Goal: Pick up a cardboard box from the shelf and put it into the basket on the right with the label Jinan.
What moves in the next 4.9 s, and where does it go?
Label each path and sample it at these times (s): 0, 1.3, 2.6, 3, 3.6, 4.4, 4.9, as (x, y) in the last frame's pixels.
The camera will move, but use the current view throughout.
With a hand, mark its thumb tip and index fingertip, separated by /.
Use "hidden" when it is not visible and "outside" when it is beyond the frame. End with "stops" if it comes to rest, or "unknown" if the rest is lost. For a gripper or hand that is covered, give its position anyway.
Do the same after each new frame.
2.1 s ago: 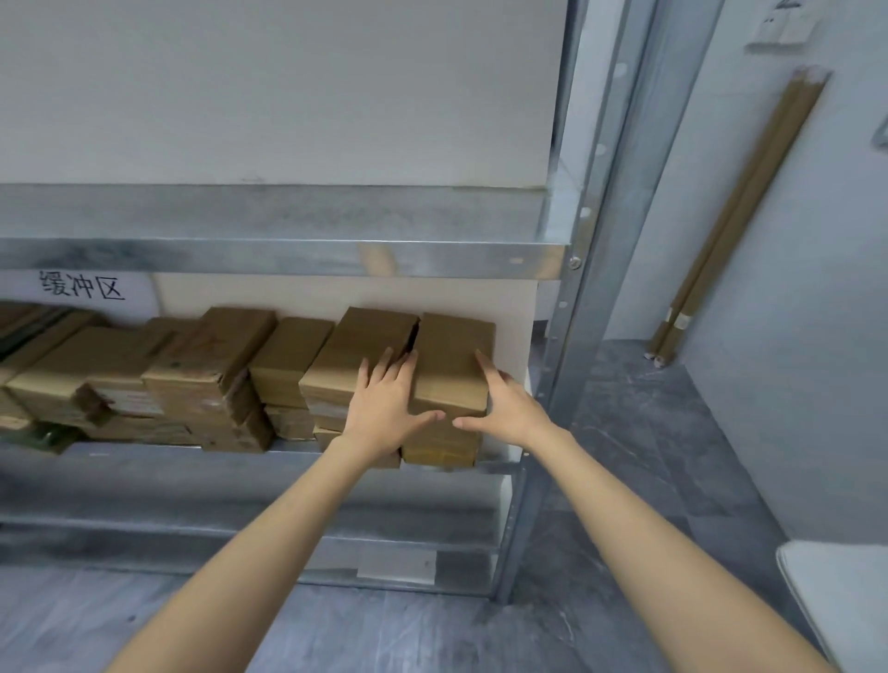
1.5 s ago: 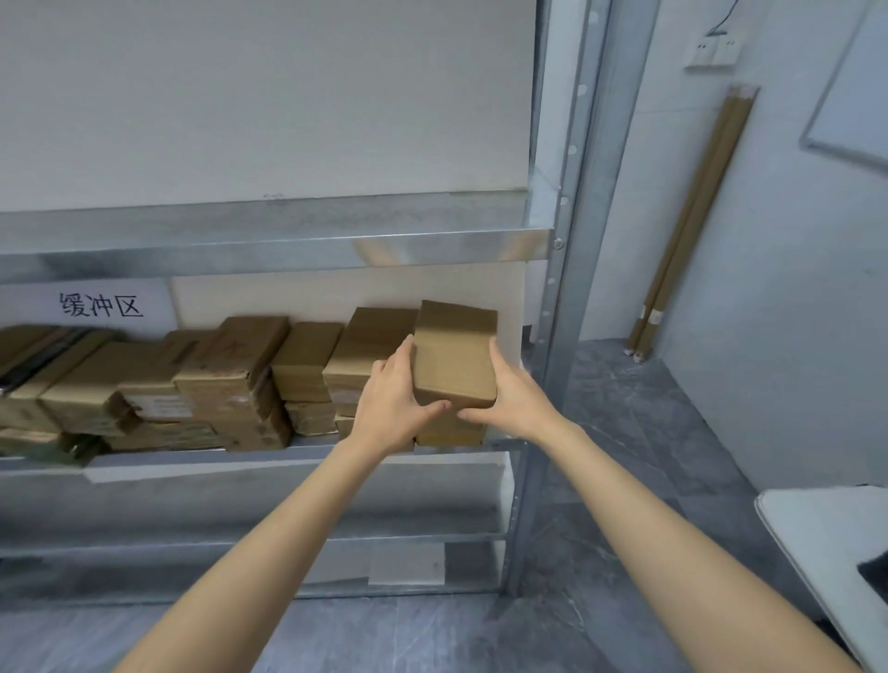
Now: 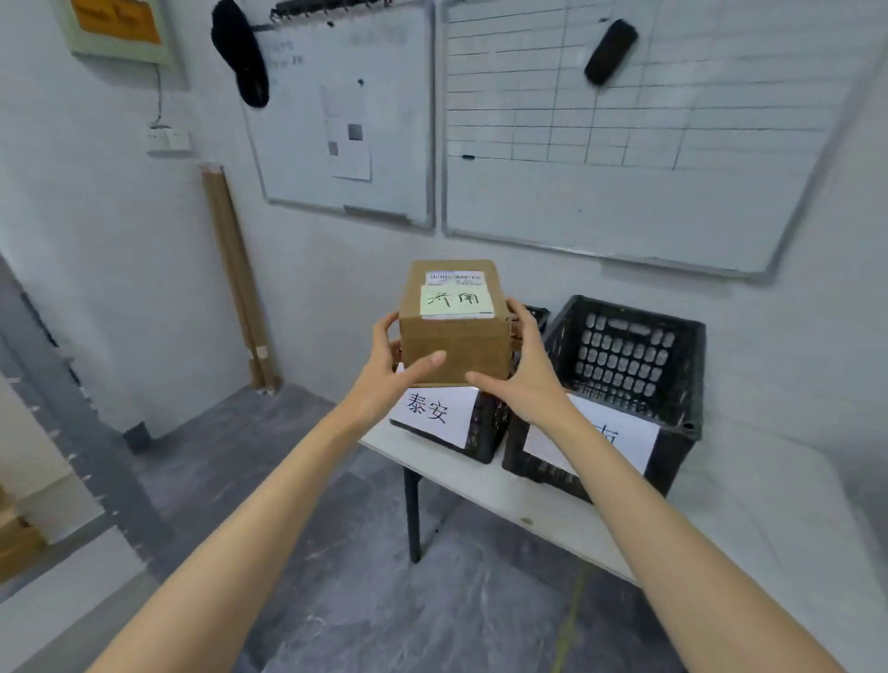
brown cardboard box with green note: (455, 319) (628, 306) (581, 369) stops
left hand: (447, 354)/(408, 314) (612, 344)/(598, 294) (577, 323)/(571, 300) (579, 323)/(573, 299) (557, 322)/(544, 297) (370, 345)/(339, 308) outside
right hand: (463, 375)/(506, 301) (619, 345)/(658, 297) (575, 393)/(588, 370) (583, 398)/(589, 370) (585, 341)/(598, 312) (419, 331)/(427, 291) (85, 409)/(90, 346)

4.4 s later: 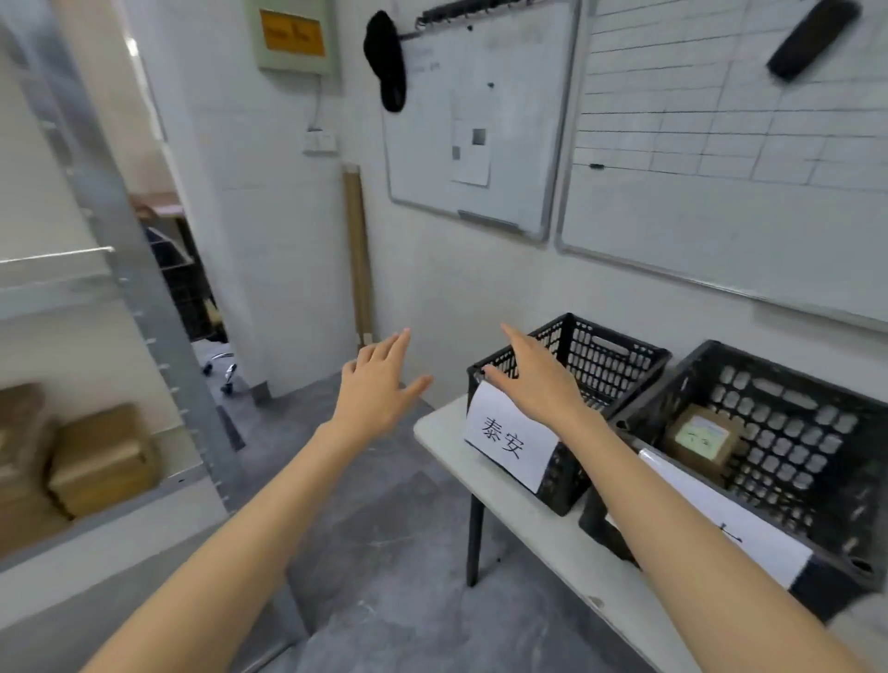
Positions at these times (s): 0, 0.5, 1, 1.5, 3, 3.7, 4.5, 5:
cardboard box with yellow tape: (103, 458) (103, 458) (103, 458) (97, 454) (103, 472) (294, 356) (660, 361) (783, 400)
left hand: (427, 368)/(403, 323) (76, 430)/(22, 386) (53, 453)/outside (95, 466)/(34, 445) (74, 503)/(4, 461) (252, 369)/(208, 338) (621, 386)/(597, 368) (763, 445)/(742, 360)
right hand: (484, 361)/(503, 317) (154, 389)/(173, 330) (61, 446)/(76, 385) (102, 478)/(97, 421) (77, 511)/(95, 430) (257, 406)/(336, 310) (684, 402)/(727, 400) (774, 468)/outside

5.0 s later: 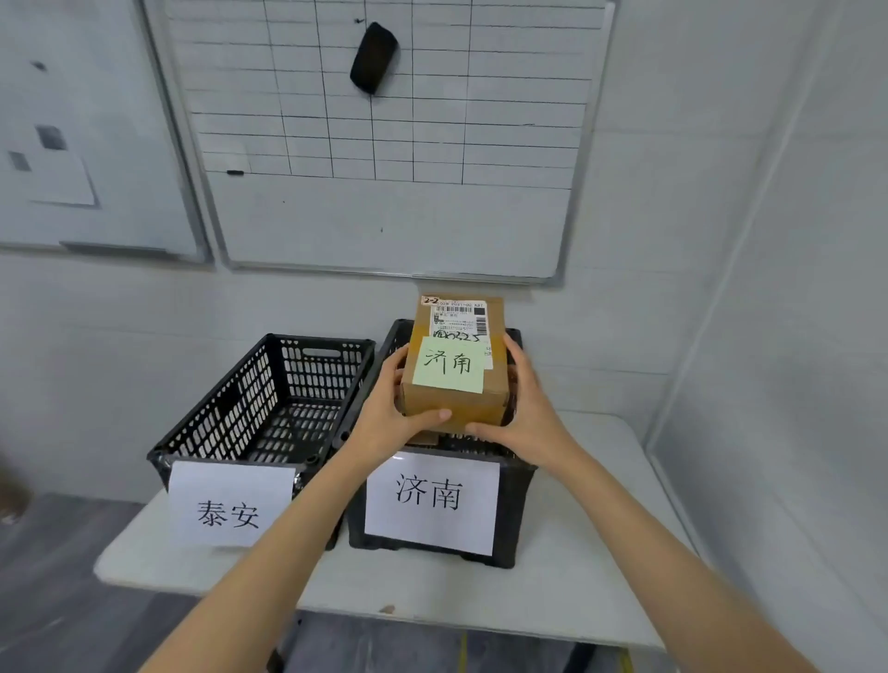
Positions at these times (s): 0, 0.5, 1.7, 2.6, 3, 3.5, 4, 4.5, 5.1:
cardboard box with yellow tape: (457, 361) (464, 333) (466, 390) (462, 394) (462, 414) stops
left hand: (450, 413)/(415, 345) (459, 385)/(432, 329) (412, 366)/(410, 348) (411, 364)/(411, 350) (403, 351)/(388, 330) (280, 373)/(236, 336) outside unknown
right hand: (463, 427)/(502, 334) (452, 385)/(489, 320) (464, 419)/(484, 380) (465, 412)/(479, 373) (435, 347)/(458, 306) (308, 365)/(330, 286) outside unknown

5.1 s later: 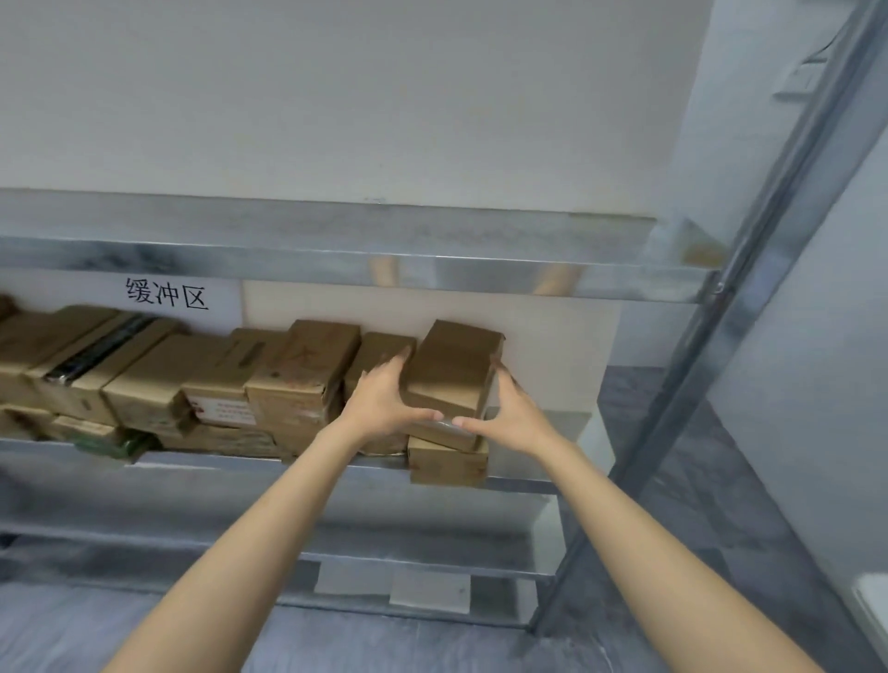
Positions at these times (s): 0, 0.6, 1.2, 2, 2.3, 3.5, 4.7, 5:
cardboard box with clear tape: (451, 382) (449, 382) (503, 433) outside hidden hidden outside outside
left hand: (444, 414)/(407, 343) (442, 412)/(410, 353) (493, 478)/(456, 416) outside unknown
right hand: (447, 419)/(493, 353) (447, 421)/(488, 358) (507, 510)/(553, 393) outside unknown

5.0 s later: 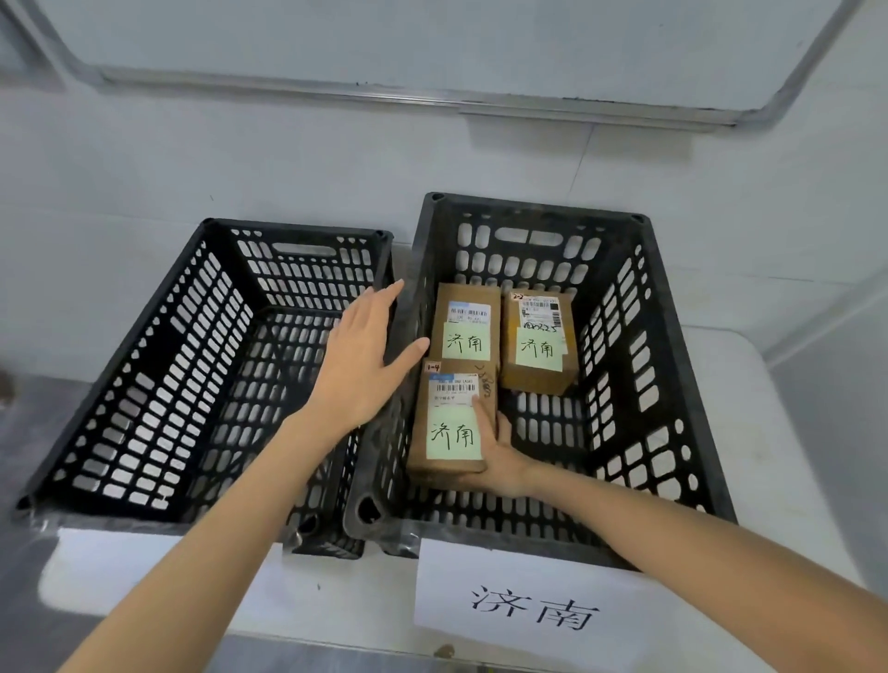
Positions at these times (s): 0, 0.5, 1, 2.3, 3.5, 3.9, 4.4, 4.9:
cardboard box with clear tape: (452, 420) (454, 424) (462, 441) stops
left hand: (424, 335)/(397, 278) (421, 346)/(396, 287) (397, 370)/(360, 299) unknown
right hand: (452, 483)/(484, 392) (468, 484)/(478, 395) (464, 400)/(479, 325) unknown

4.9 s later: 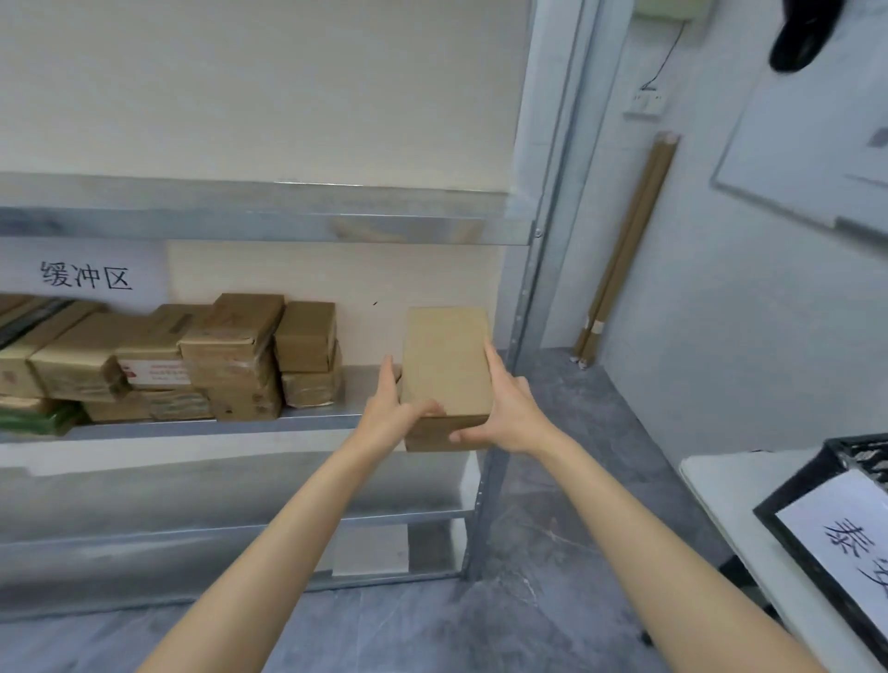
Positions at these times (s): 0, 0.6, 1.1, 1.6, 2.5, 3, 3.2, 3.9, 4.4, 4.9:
cardboard box with red-printed tape: (447, 375) outside outside outside outside outside outside outside outside outside
left hand: (444, 403)/(395, 354) (822, 391)/(764, 328) outside outside outside outside outside outside outside outside
right hand: (446, 436)/(488, 332) (862, 469)/outside outside unknown

